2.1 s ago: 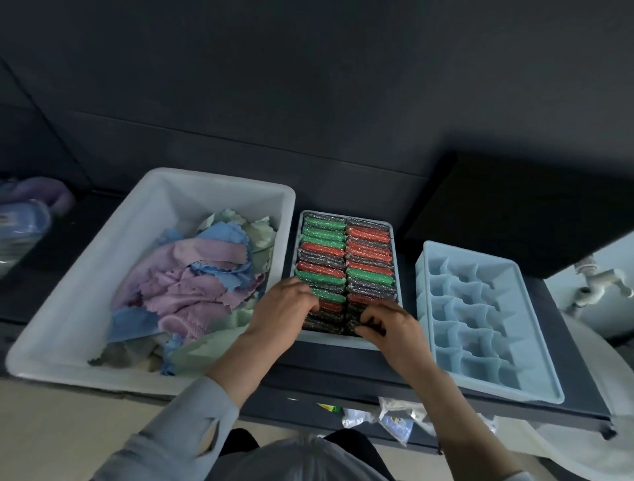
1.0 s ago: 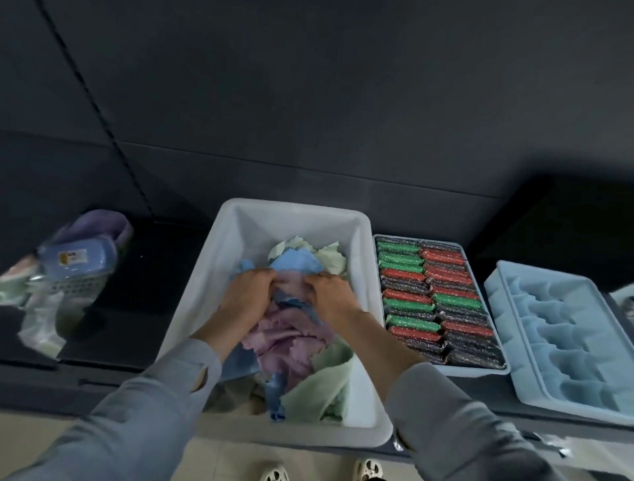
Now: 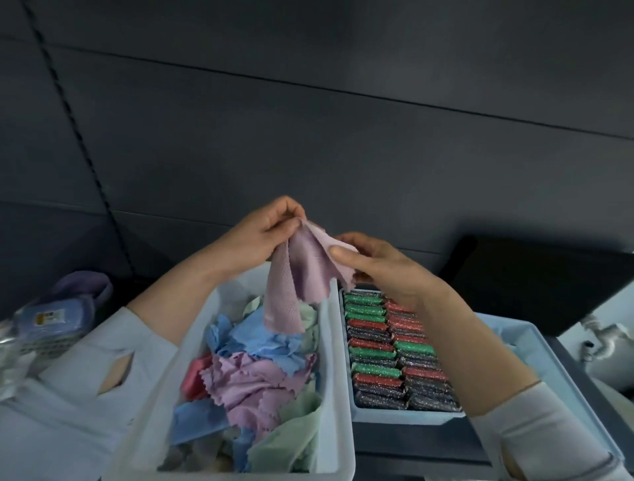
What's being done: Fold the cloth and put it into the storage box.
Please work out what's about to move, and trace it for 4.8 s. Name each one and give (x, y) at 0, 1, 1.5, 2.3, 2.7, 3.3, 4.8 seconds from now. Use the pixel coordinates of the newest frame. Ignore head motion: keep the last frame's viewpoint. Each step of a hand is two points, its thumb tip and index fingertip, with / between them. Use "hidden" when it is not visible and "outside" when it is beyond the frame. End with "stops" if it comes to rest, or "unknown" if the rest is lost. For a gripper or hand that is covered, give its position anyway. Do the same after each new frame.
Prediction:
pink cloth with zigzag edges: (300, 270) (350, 264) (369, 281) (357, 249) (365, 273) (367, 258) (361, 259)
left hand: (297, 221)/(304, 226) (344, 223)/(347, 188) (349, 216)/(340, 219) (350, 213)/(347, 203) (349, 215)/(340, 211) (364, 211)/(358, 227) (349, 189)/(354, 175)
right hand: (330, 257)/(326, 252) (388, 228)/(389, 228) (389, 210)/(398, 202) (384, 216)/(387, 220) (387, 212)/(398, 215) (380, 198)/(374, 203) (358, 265)/(350, 267)

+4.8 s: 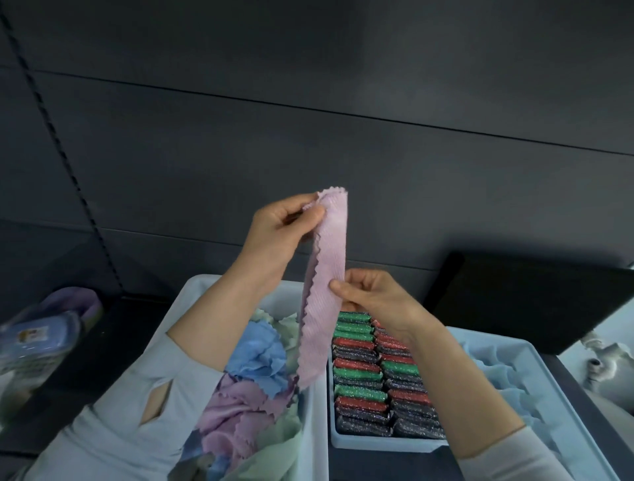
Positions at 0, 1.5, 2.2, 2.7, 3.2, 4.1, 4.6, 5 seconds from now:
pink cloth with zigzag edges: (324, 283) (327, 302) (338, 333) (347, 337) (423, 366) (457, 347) (438, 346) (436, 350)
left hand: (319, 208)/(324, 194) (321, 274)/(331, 291) (329, 307)/(339, 301) (344, 322)/(344, 312) (403, 352)/(415, 344) (452, 386)/(456, 366) (460, 379)/(442, 361) (458, 377)/(438, 351)
right hand: (332, 286)/(326, 287) (341, 307)/(336, 292) (359, 309)/(346, 306) (368, 316)/(363, 306) (440, 373)/(427, 359) (462, 350)/(464, 342) (443, 350)/(442, 341) (437, 347)/(436, 344)

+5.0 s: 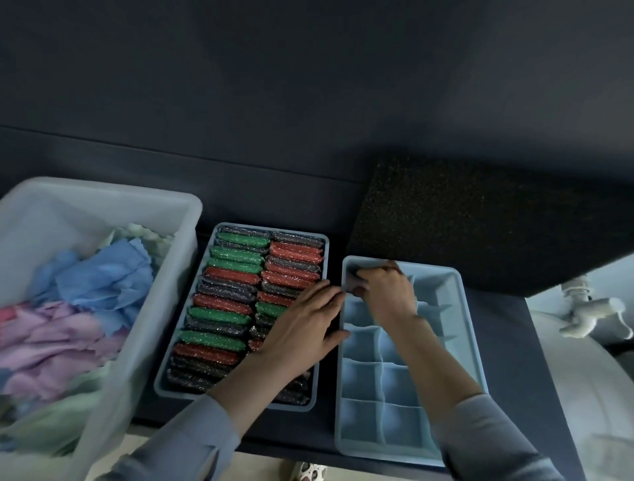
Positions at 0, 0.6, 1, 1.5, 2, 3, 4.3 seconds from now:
blue cloth with zigzag edges: (107, 278) (129, 279) (105, 274) (52, 272) outside outside (11, 264)
left hand: (350, 329)/(342, 291) (88, 290)/(90, 267) (66, 256)/(70, 259) outside outside outside outside
right hand: (355, 282)/(357, 278) (166, 282)/(153, 276) (107, 298)/(97, 283) (51, 237)/(31, 223) (15, 246)/(10, 244) outside outside

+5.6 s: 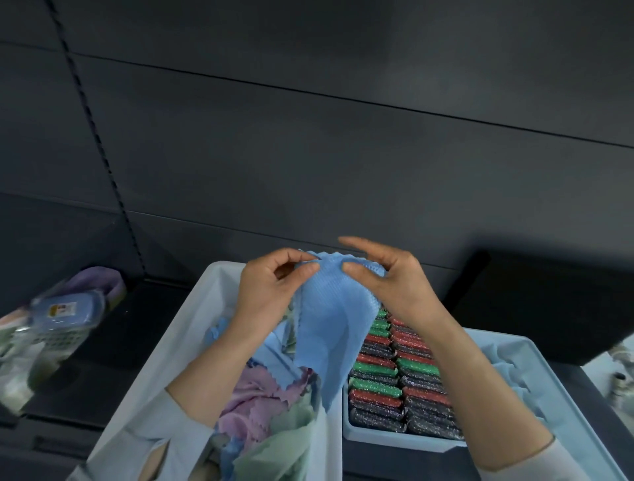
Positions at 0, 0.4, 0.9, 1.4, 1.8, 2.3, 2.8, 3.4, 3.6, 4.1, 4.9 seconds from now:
blue cloth with zigzag edges: (334, 319) (314, 302) (330, 307) (334, 301) (321, 296) (341, 293) (325, 304) (335, 302) (340, 294) (354, 284) (344, 290)
left hand: (314, 265)/(314, 261) (310, 247)/(307, 226) (304, 247)/(304, 219) (311, 245)/(310, 247) (330, 238)/(335, 239) (337, 292)/(336, 253) (325, 282)/(323, 259) (323, 280)/(328, 261) (313, 266)/(331, 262) (328, 246)/(345, 255) (334, 261)/(340, 267)
right hand: (344, 265)/(340, 239) (348, 270)/(352, 246) (353, 261)/(371, 263) (352, 244)/(368, 253) (340, 245)/(342, 244) (352, 247)/(358, 237) (350, 279)/(351, 288) (350, 276)/(342, 265) (360, 270)/(354, 276) (375, 255)/(359, 258) (346, 269)/(359, 285)

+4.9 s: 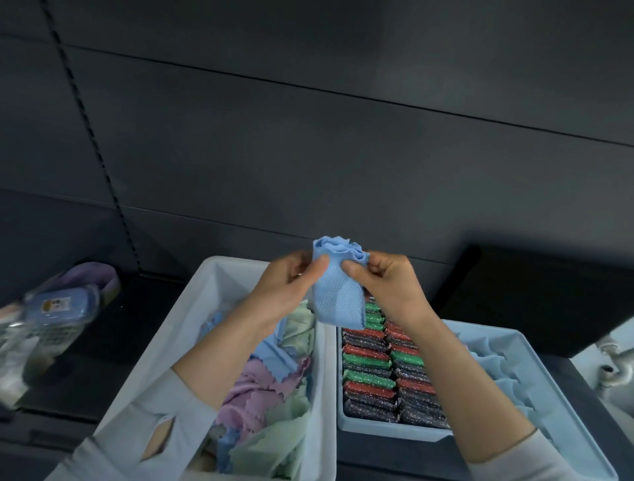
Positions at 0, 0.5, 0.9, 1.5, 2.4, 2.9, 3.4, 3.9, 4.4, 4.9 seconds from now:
blue cloth with zigzag edges: (339, 283) (338, 294) (342, 299) (418, 326) (479, 341) (466, 348) (479, 347) stops
light blue cloth with zigzag edges: (274, 354) (274, 354) (274, 354) (274, 354) (274, 354) (274, 354) (274, 354) (264, 338) (302, 310) (298, 292)
left hand: (329, 254)/(335, 260) (317, 269)/(331, 261) (329, 283)/(333, 274) (408, 324)/(412, 319) (461, 342)/(457, 330) (456, 346)/(451, 335) (379, 324)/(380, 310) (245, 382)/(250, 366) (303, 286)/(292, 288) (256, 218)/(267, 223)
right hand: (340, 262)/(354, 278) (353, 278)/(341, 275) (368, 280)/(347, 271) (436, 338)/(419, 321) (492, 342)/(479, 329) (471, 346)/(464, 338) (442, 336)/(435, 324) (286, 362)/(286, 353) (305, 266)/(306, 270) (353, 288)/(375, 290)

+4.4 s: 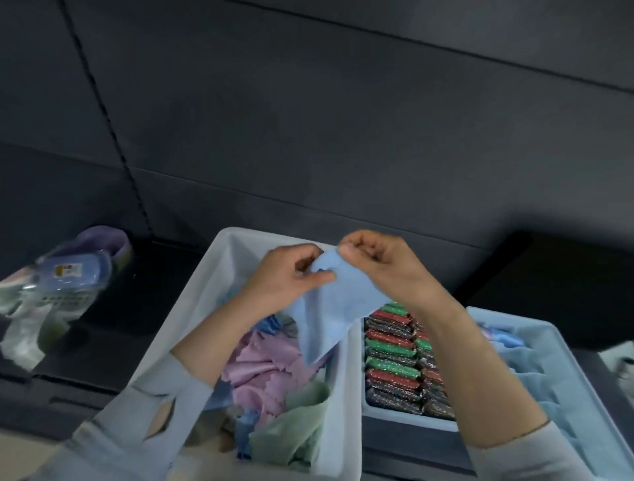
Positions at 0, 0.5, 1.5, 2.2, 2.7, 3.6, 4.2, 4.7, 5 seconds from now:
light blue cloth with zigzag edges: (332, 300) (330, 281) (370, 284) (364, 311) (368, 316) (358, 280) (381, 300) (381, 265) (366, 290)
left hand: (335, 274)/(320, 273) (285, 194)/(298, 200) (310, 245)/(306, 237) (379, 244)/(390, 226) (396, 258)/(390, 211) (360, 223)/(370, 217) (373, 234)/(362, 232) (409, 232)/(411, 201) (380, 229)/(385, 213)
right hand: (338, 252)/(338, 255) (393, 280)/(417, 283) (453, 245)/(454, 250) (396, 264)/(401, 251) (395, 275)/(383, 259) (414, 247)/(418, 236) (416, 221)/(427, 224) (409, 206)/(419, 202) (424, 214)/(432, 203)

